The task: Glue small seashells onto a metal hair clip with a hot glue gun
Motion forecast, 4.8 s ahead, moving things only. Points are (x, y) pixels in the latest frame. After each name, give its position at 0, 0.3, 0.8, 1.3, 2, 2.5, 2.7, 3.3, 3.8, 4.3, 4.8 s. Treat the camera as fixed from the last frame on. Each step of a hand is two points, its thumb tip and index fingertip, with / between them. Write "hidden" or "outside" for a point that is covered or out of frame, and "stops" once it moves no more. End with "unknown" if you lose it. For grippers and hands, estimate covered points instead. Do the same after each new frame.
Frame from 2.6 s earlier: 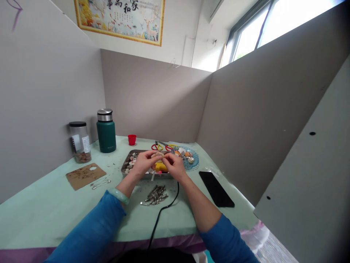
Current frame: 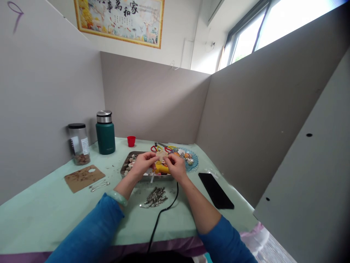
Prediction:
right hand: (165, 157)/(167, 164) (160, 163)/(163, 166) (164, 159)/(165, 164) (165, 158)/(164, 162) (165, 159)/(166, 164) (162, 162)/(166, 167) stops

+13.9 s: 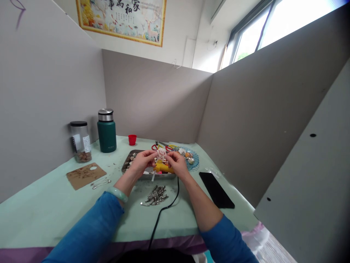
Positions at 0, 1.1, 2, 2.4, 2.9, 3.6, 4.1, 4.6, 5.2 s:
pink-and-white seashell hair clip: (161, 154) (186, 155) (191, 162) hidden hidden hidden hidden hidden hidden
left hand: (159, 153)/(158, 155) (158, 152)/(157, 154) (158, 153)/(157, 155) (158, 153)/(157, 155) (149, 149)/(146, 150) (134, 164)/(135, 164) (136, 163)/(139, 163) (141, 169)/(141, 169) (152, 155)/(153, 152)
right hand: (166, 156)/(166, 159) (187, 155)/(186, 156) (190, 161)/(193, 161) (194, 160)/(195, 161) (187, 155)/(186, 155) (183, 155)/(182, 157) (182, 155)/(181, 156) (182, 155)/(181, 157) (180, 155)/(178, 156)

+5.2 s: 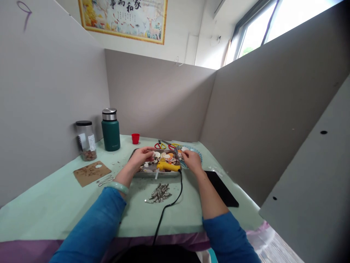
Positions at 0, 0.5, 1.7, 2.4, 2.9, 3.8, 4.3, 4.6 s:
silver metal hair clip: (149, 201) (149, 201) (147, 200) (159, 146) stops
right hand: (183, 153)/(182, 154) (176, 156)/(174, 158) (151, 199)/(149, 200) (163, 148)/(161, 148) (161, 152)/(157, 150) stops

